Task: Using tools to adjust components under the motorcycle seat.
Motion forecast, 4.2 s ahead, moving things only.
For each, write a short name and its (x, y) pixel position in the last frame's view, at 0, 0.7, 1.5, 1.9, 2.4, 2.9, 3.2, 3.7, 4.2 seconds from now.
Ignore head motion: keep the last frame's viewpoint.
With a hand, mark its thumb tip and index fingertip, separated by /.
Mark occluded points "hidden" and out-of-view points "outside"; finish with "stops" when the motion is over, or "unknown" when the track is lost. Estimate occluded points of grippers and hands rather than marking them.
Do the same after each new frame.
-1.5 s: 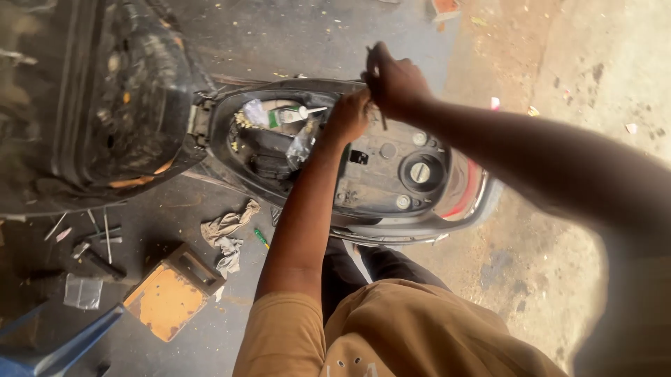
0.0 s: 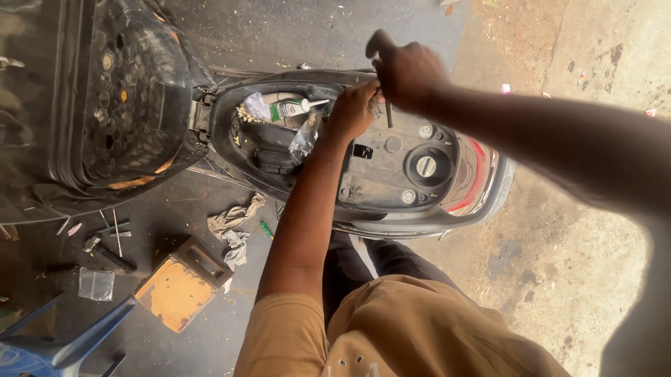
metal T-handle socket wrench: (384, 92) (382, 89) (372, 90) (377, 86) (375, 85) (379, 80) (383, 80) (372, 83) (367, 89)
left hand: (378, 92)/(383, 80) (378, 99)/(377, 94) (378, 100)/(375, 91) (371, 101)/(377, 91) (377, 97)/(374, 90) (377, 90)/(386, 77) (379, 87)/(383, 75) (369, 90)/(376, 81) (367, 96)/(374, 77)
right hand: (372, 64)/(374, 54) (371, 84)/(367, 71) (370, 109)/(385, 90) (373, 78)/(361, 49) (359, 83)/(374, 62) (368, 56)/(381, 40) (382, 47)/(382, 33) (378, 75)/(389, 70) (368, 87)/(395, 68)

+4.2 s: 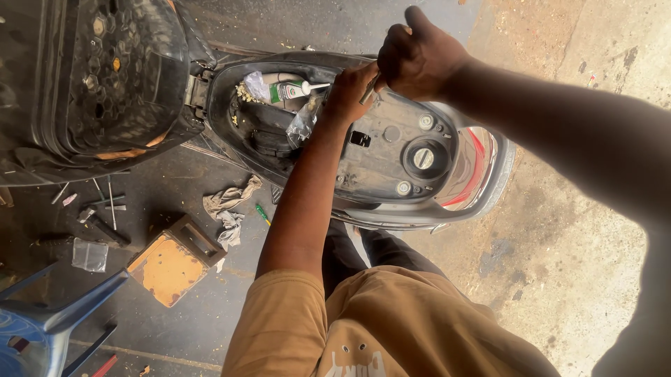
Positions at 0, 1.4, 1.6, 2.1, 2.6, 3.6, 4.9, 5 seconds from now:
metal T-handle socket wrench: (377, 78) (361, 72) (387, 121) (395, 166) (383, 155) (282, 77) (287, 66) (286, 66)
left hand: (376, 85)/(385, 65) (372, 99)/(364, 54) (379, 136)/(375, 125) (383, 161)/(381, 151) (379, 162)/(387, 154) (283, 77)/(275, 70) (272, 52)/(279, 46) (287, 61)/(279, 59)
right hand: (380, 75)/(409, 56) (358, 60)/(366, 53) (392, 137)/(387, 126) (395, 175)/(388, 173) (382, 174)/(364, 177) (300, 100)/(284, 80) (289, 62)/(296, 56) (295, 60)/(303, 59)

